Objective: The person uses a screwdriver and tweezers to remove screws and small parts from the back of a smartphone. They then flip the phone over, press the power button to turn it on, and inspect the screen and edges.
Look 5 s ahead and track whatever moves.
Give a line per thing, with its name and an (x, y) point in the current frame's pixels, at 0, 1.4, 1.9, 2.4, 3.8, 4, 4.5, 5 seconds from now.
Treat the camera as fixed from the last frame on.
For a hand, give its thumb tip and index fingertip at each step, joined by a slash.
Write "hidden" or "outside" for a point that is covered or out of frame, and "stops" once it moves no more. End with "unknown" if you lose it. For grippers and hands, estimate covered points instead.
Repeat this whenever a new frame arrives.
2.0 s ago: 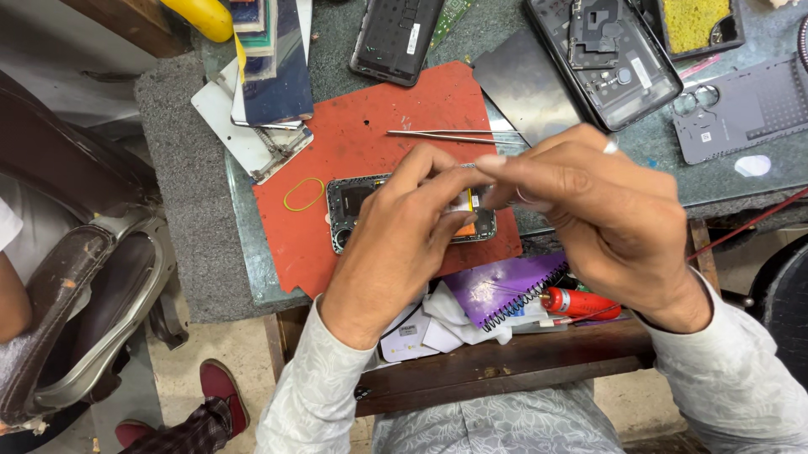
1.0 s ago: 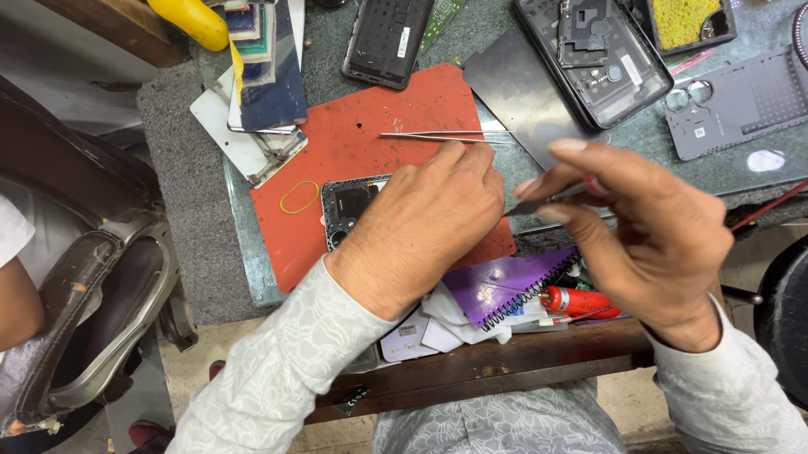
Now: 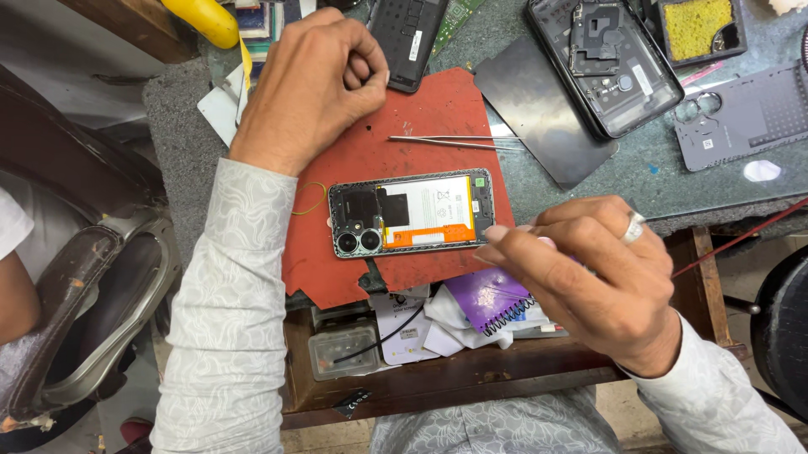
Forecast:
precision screwdriver with red cap: (530, 240) (418, 377) (560, 362) (622, 410) hidden (399, 319) (405, 390) (461, 421)
left hand: (378, 75)/(371, 69) (416, 382)/(414, 362) (531, 355)/(536, 325) (551, 402)/(547, 390) (370, 263)/(388, 249) (381, 317)/(394, 301) (398, 377)/(406, 361) (455, 387)/(452, 360)
right hand: (498, 249)/(501, 226) (438, 377)/(405, 363) (564, 359)/(554, 341) (620, 401)/(650, 384) (419, 289)/(393, 283) (420, 316)/(383, 308) (421, 381)/(386, 383) (461, 400)/(438, 401)

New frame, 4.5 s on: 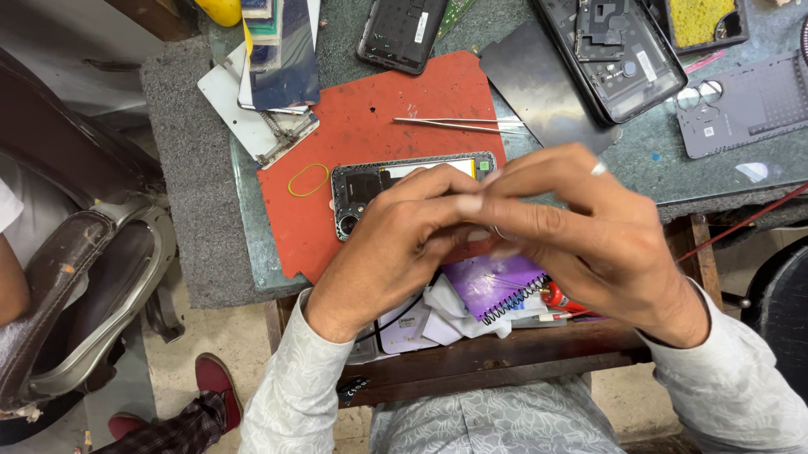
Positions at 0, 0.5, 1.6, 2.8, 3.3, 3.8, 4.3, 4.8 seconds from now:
precision screwdriver with red cap: (500, 231) (591, 260) (661, 185) outside outside outside outside outside
left hand: (475, 238)/(491, 208) (554, 249)/(555, 207) (559, 218)/(560, 199) outside outside outside outside outside
right hand: (515, 230)/(481, 206) (580, 244)/(569, 216) (654, 188)/(702, 111) outside outside outside outside unknown

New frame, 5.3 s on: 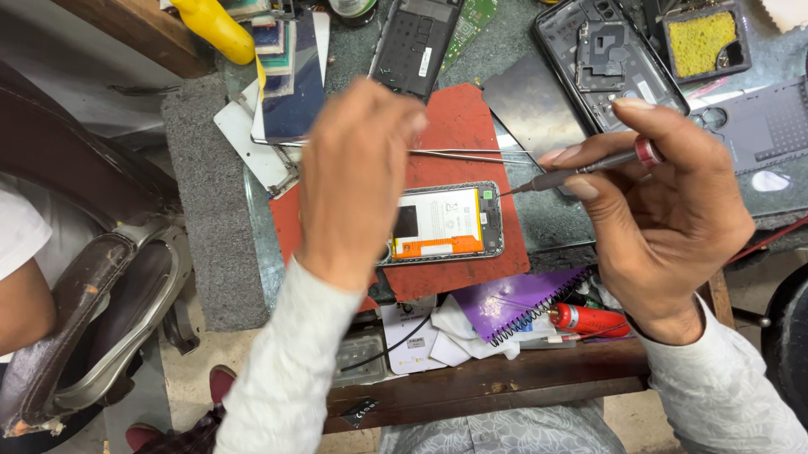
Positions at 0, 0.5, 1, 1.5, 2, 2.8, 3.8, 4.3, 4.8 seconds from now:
precision screwdriver with red cap: (583, 170) (417, 203) (283, 224) (277, 226) (310, 229) (308, 221) (371, 200) (467, 177) (425, 196)
left hand: (411, 122)/(414, 116) (293, 160)/(297, 139) (246, 255)/(243, 239) (286, 245)/(281, 220) (319, 245)/(300, 208) (307, 241)/(300, 200) (320, 240)/(326, 224) (348, 217)/(350, 206) (361, 224)/(350, 212)
right hand: (579, 166)/(625, 107) (430, 205)/(417, 160) (303, 219)/(261, 184) (303, 216)/(252, 200) (332, 218)/(281, 208) (323, 235)/(272, 189) (380, 202)/(358, 150) (465, 179)/(479, 127) (425, 201)/(428, 163)

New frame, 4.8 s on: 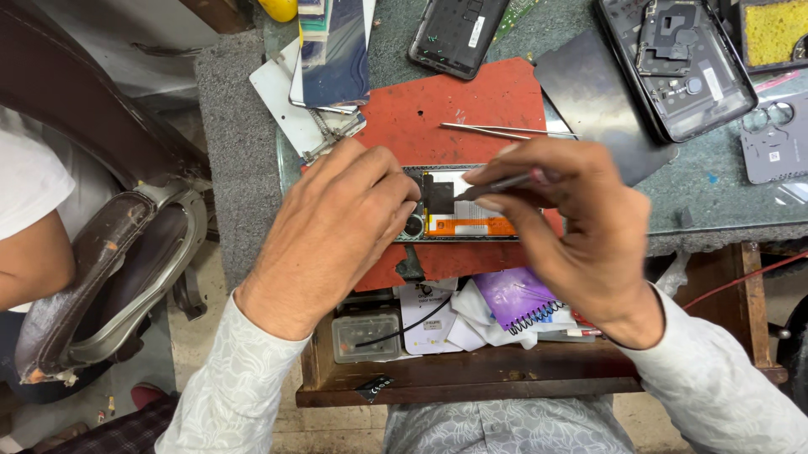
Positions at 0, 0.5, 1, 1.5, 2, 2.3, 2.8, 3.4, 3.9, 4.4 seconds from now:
precision screwdriver with red cap: (500, 185) (423, 195) (432, 192) (466, 193) (504, 178) (511, 180) (528, 172) (544, 170) (592, 144) (525, 158)
left hand: (413, 211)/(402, 197) (382, 223)/(375, 204) (377, 216)/(376, 203) (380, 222)/(380, 219) (401, 197)/(396, 188) (409, 198)/(400, 187) (406, 205)/(405, 195) (416, 195)/(409, 187) (433, 91)/(423, 79) (401, 58)/(405, 41)
right hand: (496, 191)/(514, 146) (435, 199)/(426, 162) (440, 194)/(438, 157) (463, 196)/(475, 159) (502, 186)/(523, 146) (510, 188)/(534, 147) (520, 181)/(551, 137) (533, 178)/(572, 131) (581, 150)/(638, 103) (516, 167)/(543, 106)

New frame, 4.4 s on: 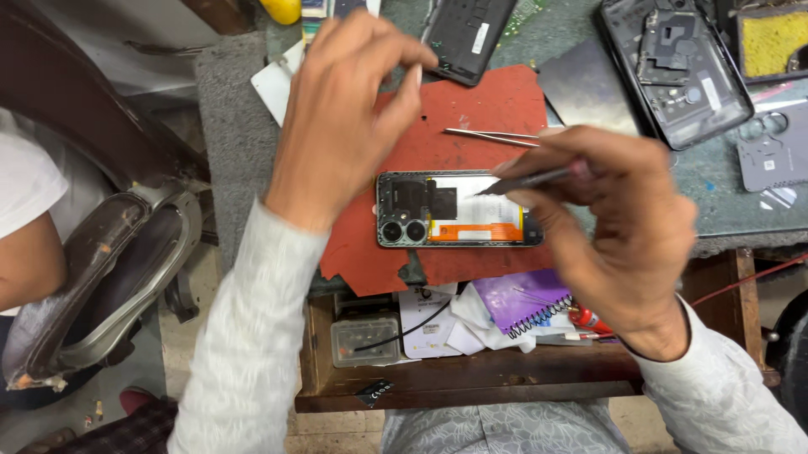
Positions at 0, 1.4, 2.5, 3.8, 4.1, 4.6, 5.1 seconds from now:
precision screwdriver with red cap: (533, 180) (393, 272) (400, 281) (549, 225) (582, 213) (624, 204) (634, 196)
left hand: (410, 78)/(413, 63) (396, 277)/(375, 235) (405, 281)/(397, 246) (408, 260)/(406, 257) (423, 251)/(418, 250) (430, 235)/(432, 222) (452, 55)/(440, 49)
right hand: (523, 188)/(552, 133) (393, 273)/(347, 248) (408, 289)/(366, 270) (542, 234)/(573, 172) (574, 220)/(618, 153) (611, 213)/(669, 145) (618, 203)/(688, 131)

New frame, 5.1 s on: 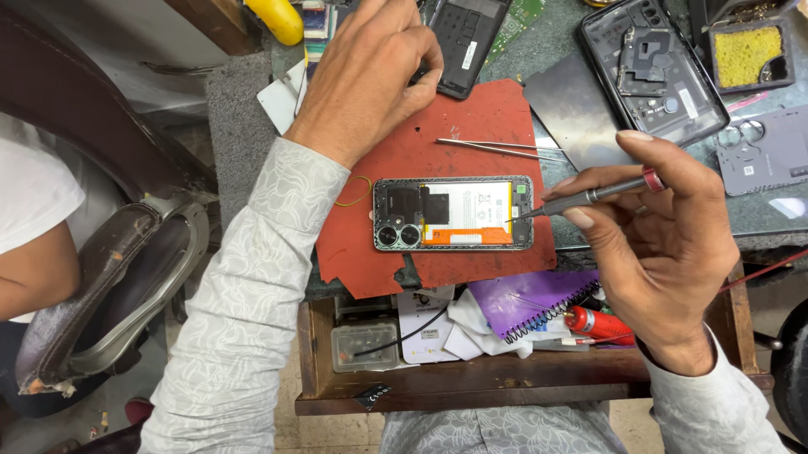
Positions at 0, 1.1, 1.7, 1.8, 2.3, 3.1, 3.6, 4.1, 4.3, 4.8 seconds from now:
precision screwdriver with red cap: (591, 195) (313, 207) (289, 220) (289, 226) (311, 213) (309, 202) (341, 192) (358, 201) (347, 201) (333, 198)
left hand: (434, 73)/(422, 68) (279, 253)/(282, 228) (320, 231)/(313, 204) (333, 230)/(312, 197) (327, 233)/(316, 196) (295, 228)/(296, 194) (323, 230)/(320, 220) (338, 225)/(332, 215) (321, 231)/(315, 215) (310, 233)/(315, 202)
right hand: (579, 203)/(631, 136) (329, 214)/(283, 161) (340, 222)/(255, 199) (319, 234)/(252, 203) (344, 202)/(257, 185) (334, 209)/(265, 160) (361, 202)/(305, 146) (375, 213)/(332, 156) (370, 214)/(319, 162) (354, 208)/(308, 164)

